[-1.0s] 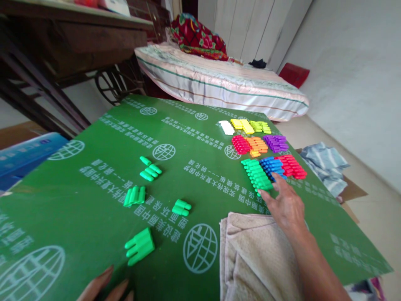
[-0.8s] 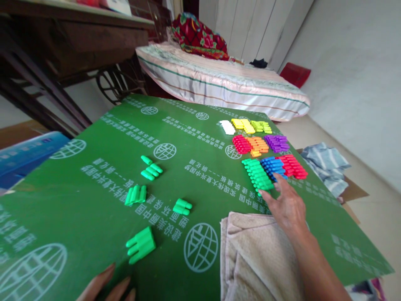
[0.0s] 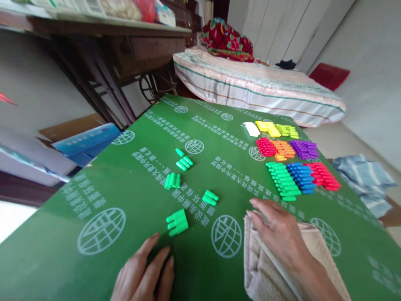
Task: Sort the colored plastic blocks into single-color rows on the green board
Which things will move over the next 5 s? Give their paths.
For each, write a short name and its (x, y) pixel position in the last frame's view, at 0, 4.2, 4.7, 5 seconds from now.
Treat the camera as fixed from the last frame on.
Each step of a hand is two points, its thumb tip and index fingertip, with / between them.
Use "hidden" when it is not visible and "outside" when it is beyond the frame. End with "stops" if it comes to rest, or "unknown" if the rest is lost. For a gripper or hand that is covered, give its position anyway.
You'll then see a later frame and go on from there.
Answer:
short green three-peg block: (211, 198) (252, 181) (233, 195) (233, 195)
right hand: (253, 210)/(247, 204) (250, 185)/(250, 175) (233, 199)/(231, 192) (233, 200)/(232, 193)

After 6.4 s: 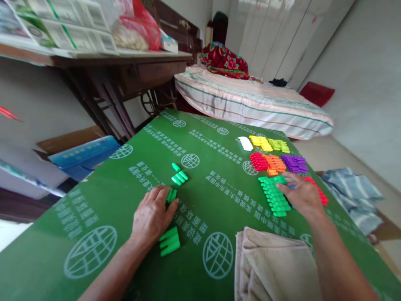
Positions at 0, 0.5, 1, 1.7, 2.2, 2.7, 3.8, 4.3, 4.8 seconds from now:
green four-peg block: (170, 195) (171, 195) (171, 195) (172, 195) (171, 197) (176, 200) (181, 202) (185, 199) (177, 203)
left hand: (176, 199)/(169, 190) (177, 199)/(170, 189) (177, 199)/(171, 190) (176, 200)/(171, 190) (175, 200)/(171, 191) (180, 207)/(175, 196) (173, 203)/(179, 198) (176, 198)/(179, 195) (178, 204)/(181, 193)

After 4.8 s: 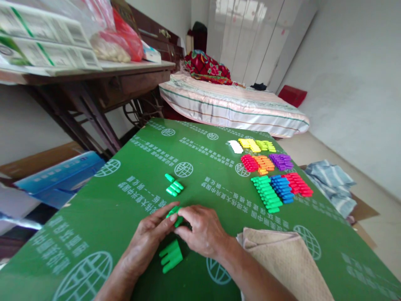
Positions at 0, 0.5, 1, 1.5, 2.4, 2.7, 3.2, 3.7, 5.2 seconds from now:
green four-peg block: (175, 215) (180, 217) (183, 218) (269, 189) stops
long green three-prong block: (171, 256) (171, 256) (171, 256) (171, 256) (171, 256) (171, 256) (171, 256) (171, 256) (235, 213)
left hand: (178, 217)/(178, 205) (179, 222)/(181, 205) (182, 222)/(184, 204) (173, 213)/(176, 204) (175, 213)/(177, 206) (174, 215)/(176, 206) (175, 213)/(177, 206) (176, 214)/(177, 206) (163, 210)/(162, 204)
right hand: (177, 227)/(179, 223) (179, 232)/(179, 219) (184, 229)/(182, 221) (266, 192)/(273, 180) (269, 190)/(276, 177) (269, 190)/(276, 177) (268, 189)/(275, 177) (270, 190)/(278, 179) (234, 224)/(234, 202)

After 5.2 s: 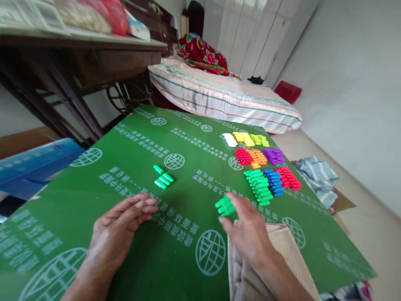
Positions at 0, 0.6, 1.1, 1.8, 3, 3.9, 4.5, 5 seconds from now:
long green three-prong block: (226, 207) (269, 192) stops
short green three-peg block: (164, 181) (164, 181) (164, 181) (164, 181) (164, 188) (181, 187) (260, 170) (260, 172)
right hand: (225, 217)/(225, 196) (267, 196)/(273, 181) (267, 195)/(273, 180) (276, 189)/(281, 181) (172, 193)/(168, 191) (187, 192)/(184, 189) (260, 172)/(261, 167) (259, 174)/(263, 170)

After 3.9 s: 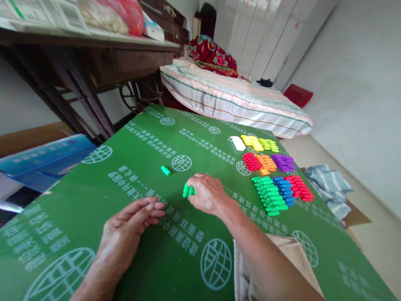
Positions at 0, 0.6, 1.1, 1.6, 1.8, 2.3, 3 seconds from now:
short green three-peg block: (189, 191) (270, 177) stops
single green peg block: (165, 171) (165, 171) (165, 171) (165, 171) (165, 171) (165, 171) (166, 181)
right hand: (195, 196)/(192, 192) (270, 179)/(271, 174) (269, 181)/(273, 176) (268, 180)/(275, 176) (269, 176)/(277, 174) (229, 177)/(232, 174) (177, 186)/(175, 186)

